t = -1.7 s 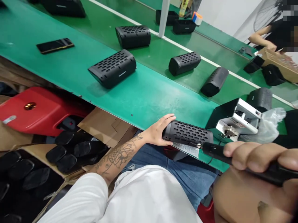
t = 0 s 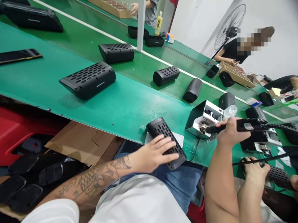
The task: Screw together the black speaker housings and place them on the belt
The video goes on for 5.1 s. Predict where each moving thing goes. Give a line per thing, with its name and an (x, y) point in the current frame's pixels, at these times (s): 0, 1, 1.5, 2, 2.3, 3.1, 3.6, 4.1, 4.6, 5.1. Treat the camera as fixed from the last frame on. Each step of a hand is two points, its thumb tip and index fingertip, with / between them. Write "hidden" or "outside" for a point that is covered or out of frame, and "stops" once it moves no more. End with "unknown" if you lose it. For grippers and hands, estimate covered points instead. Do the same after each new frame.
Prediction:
black electric screwdriver: (237, 126) hidden hidden (226, 155) (223, 152) (230, 146) (235, 129) (211, 155) (205, 143) (200, 144)
black perforated speaker housing: (166, 143) (168, 135) (167, 135) (169, 136) (170, 135) (169, 135) (166, 134) (166, 135) stops
left hand: (159, 158)/(174, 154) (184, 147)/(184, 147) (179, 149)/(179, 155) (160, 138)/(162, 128) (160, 138)/(162, 128) (160, 136)/(162, 128) (153, 144)/(154, 122) (155, 148)/(153, 121) stops

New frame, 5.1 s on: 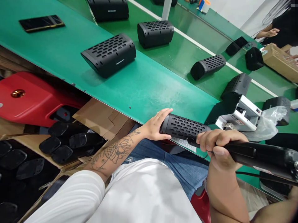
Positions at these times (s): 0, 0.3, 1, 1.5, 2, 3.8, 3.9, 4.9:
black electric screwdriver: (247, 153) (245, 153) (287, 139) (241, 164) (218, 153) (283, 154) (293, 155) (289, 137)
black perforated speaker housing: (184, 128) (185, 128) (189, 131) (185, 132) (180, 130) (215, 58) stops
black perforated speaker housing: (109, 55) (109, 55) (109, 55) (109, 55) (109, 55) (115, 52) (113, 52) (183, 131)
left hand: (170, 139)/(172, 110) (170, 139)/(171, 110) (169, 140)/(174, 114) (171, 142)/(175, 115) (172, 143)/(175, 115) (124, 63)/(109, 36) (121, 65)/(104, 37) (174, 140)/(191, 123)
right hand: (214, 149)/(220, 148) (208, 147)/(214, 148) (282, 125)/(281, 131) (232, 168)/(225, 156) (186, 148)/(192, 148) outside/(288, 152) outside/(288, 152) (283, 122)/(278, 130)

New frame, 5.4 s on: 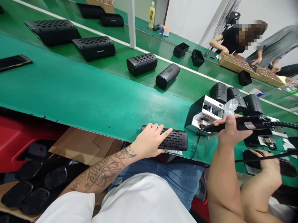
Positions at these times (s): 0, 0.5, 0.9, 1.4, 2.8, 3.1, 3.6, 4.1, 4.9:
black electric screwdriver: (237, 125) (232, 140) (226, 158) (224, 159) (207, 153) (204, 155) (219, 148) (238, 125) hidden
black perforated speaker housing: (165, 139) (165, 138) (166, 138) (164, 137) (164, 139) (163, 138) (163, 138) (164, 137) (160, 142)
left hand: (163, 150)/(170, 129) (163, 150)/(170, 129) (163, 150)/(171, 129) (162, 149)/(170, 129) (151, 148)/(151, 127) (152, 149)/(151, 127) (153, 149)/(151, 127) (152, 149)/(150, 125) (154, 157)/(154, 140)

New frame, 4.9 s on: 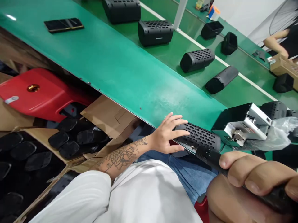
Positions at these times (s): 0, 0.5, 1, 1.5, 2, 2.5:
black electric screwdriver: hidden hidden (240, 173) (223, 159) (231, 164) outside
black perforated speaker housing: (197, 138) (194, 137) (190, 136) (187, 133) (186, 133) (188, 138)
left hand: (183, 149)/(188, 133) (183, 151)/(186, 148) (176, 145)/(184, 123) (176, 143)/(185, 123) (176, 143)/(182, 122) (171, 162)/(181, 155)

